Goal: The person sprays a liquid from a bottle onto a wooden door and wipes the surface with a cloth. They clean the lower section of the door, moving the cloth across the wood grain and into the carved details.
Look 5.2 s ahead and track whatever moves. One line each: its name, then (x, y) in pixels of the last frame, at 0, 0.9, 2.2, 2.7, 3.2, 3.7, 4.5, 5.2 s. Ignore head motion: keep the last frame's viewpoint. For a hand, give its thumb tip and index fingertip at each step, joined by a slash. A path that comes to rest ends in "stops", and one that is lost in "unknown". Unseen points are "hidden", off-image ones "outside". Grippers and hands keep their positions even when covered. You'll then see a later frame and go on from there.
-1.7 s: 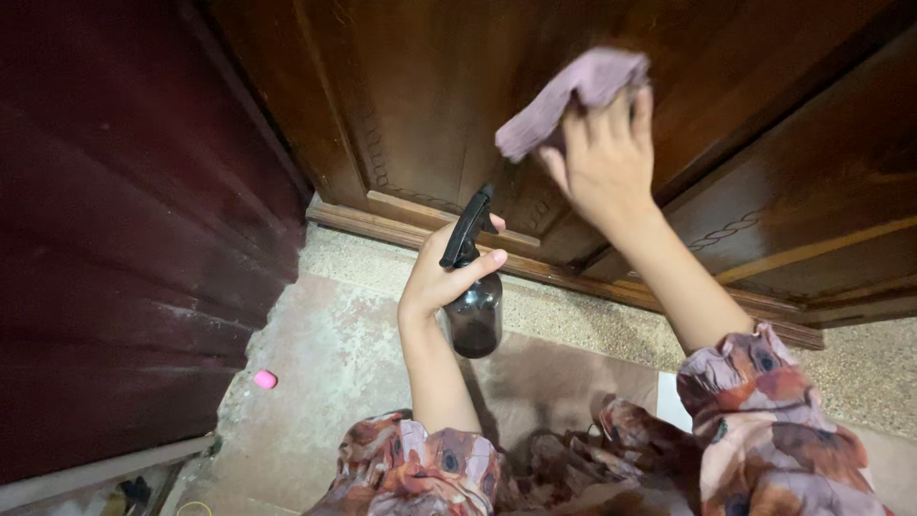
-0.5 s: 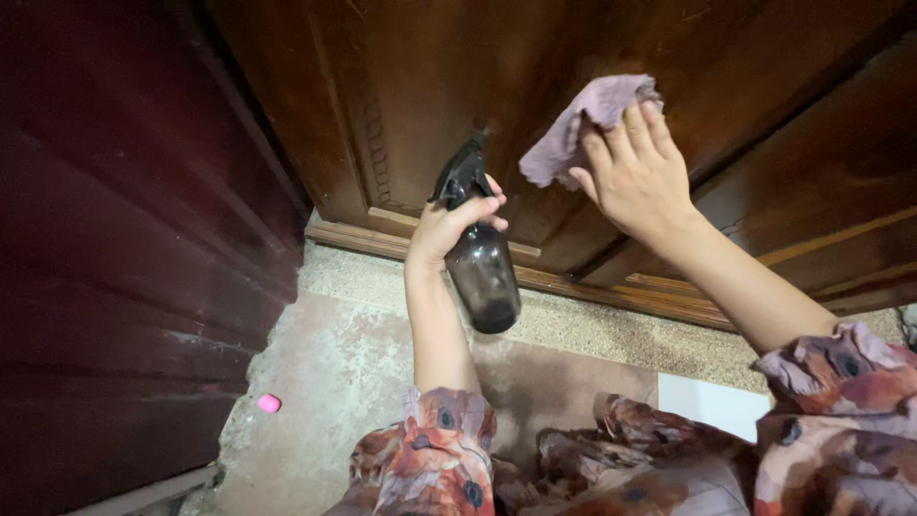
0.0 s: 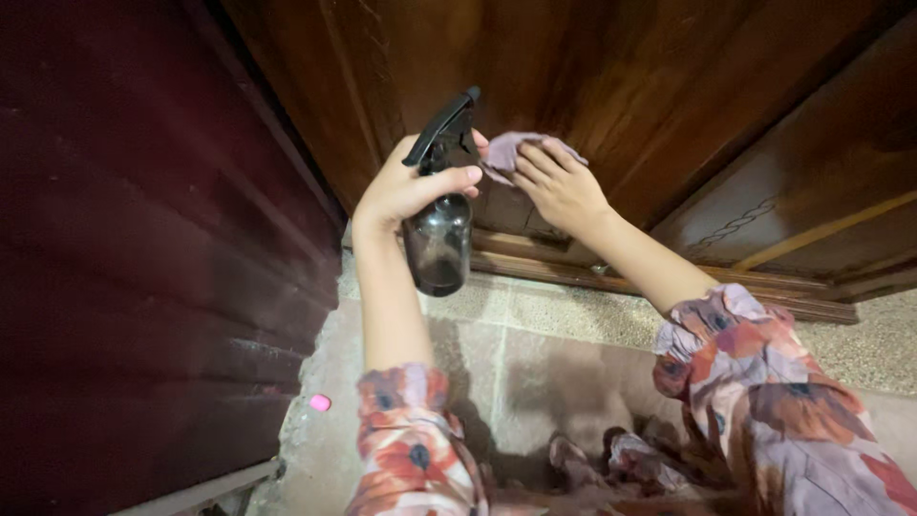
black spray bottle: (440, 208) (418, 244) (420, 256) (410, 266) (402, 280) (398, 280) (393, 279) (371, 290)
lilac cleaning cloth: (524, 155) (551, 169) (554, 264) (516, 261) (492, 259) (546, 290) (486, 273) (454, 266)
left hand: (477, 177)/(481, 148) (452, 220)/(459, 195) (457, 240)/(463, 214) (448, 251)/(454, 225) (444, 263)/(451, 239) (437, 264)/(444, 239) (430, 265)/(438, 239) (406, 272)/(413, 247)
right hand: (532, 186)/(524, 163) (548, 204)/(538, 178) (554, 289)/(550, 263) (526, 286)/(521, 263) (502, 283)/(495, 259) (550, 315)/(545, 290) (500, 303)/(491, 278) (451, 294)/(445, 274)

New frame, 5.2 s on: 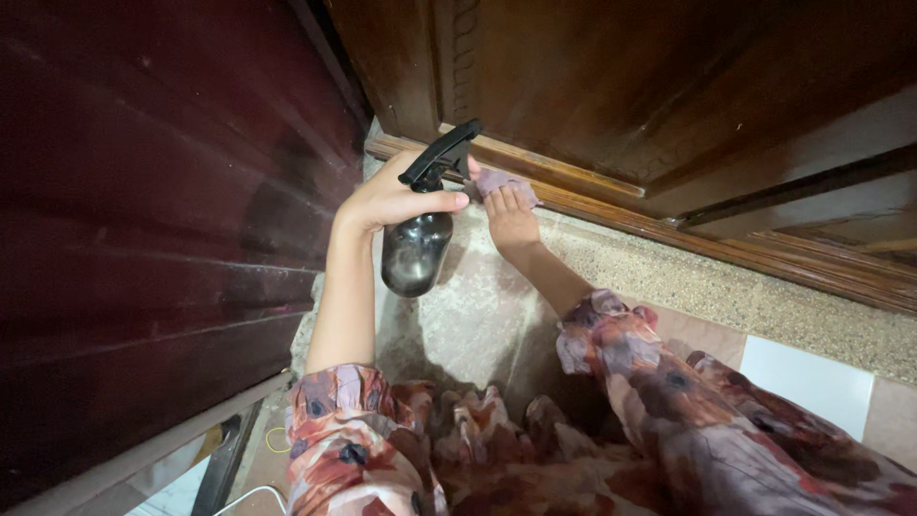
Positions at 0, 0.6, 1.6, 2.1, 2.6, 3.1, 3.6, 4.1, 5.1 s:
black spray bottle: (421, 222) (417, 225) (408, 222) (397, 226) (395, 228) (402, 230) (404, 226) (411, 230) (452, 218)
lilac cleaning cloth: (502, 186) (532, 187) (489, 148) (533, 172) (460, 138) (508, 154) (474, 148) (485, 144) (561, 168)
left hand: (463, 203)/(472, 171) (459, 209)/(470, 178) (446, 205)/(456, 175) (439, 205)/(449, 179) (430, 196)/(434, 183) (435, 186)/(436, 185) (442, 191)/(444, 179) (453, 196)/(457, 182) (500, 193)/(503, 170)
right hand: (496, 218)/(491, 194) (529, 216)/(525, 190) (487, 185)/(481, 159) (533, 204)/(528, 166) (472, 169)/(462, 131) (510, 184)/(505, 144) (489, 175)/(476, 144) (478, 171)/(470, 142) (578, 191)/(588, 147)

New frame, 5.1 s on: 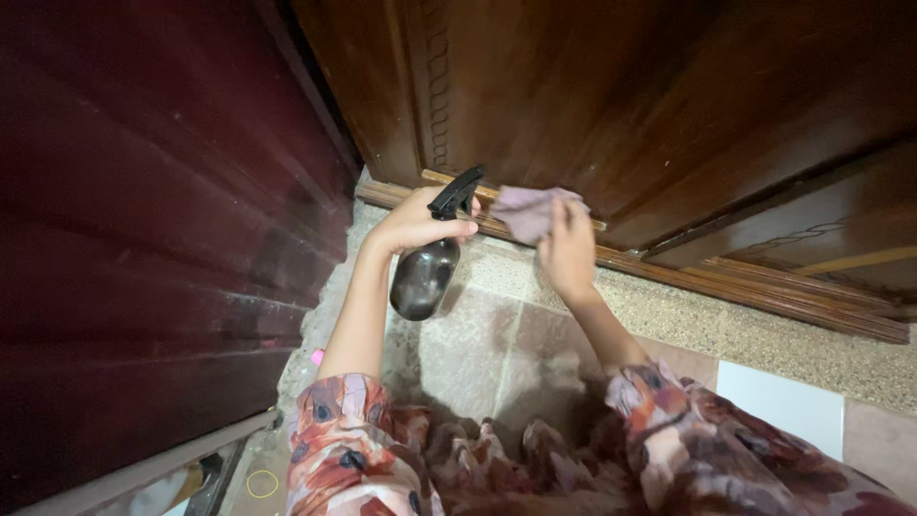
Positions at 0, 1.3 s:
black spray bottle: (431, 252) (558, 250)
lilac cleaning cloth: (533, 212) (659, 194)
left hand: (474, 231)/(477, 211) (608, 246)/(616, 218)
right hand: (549, 233)/(556, 194) (725, 181)/(696, 153)

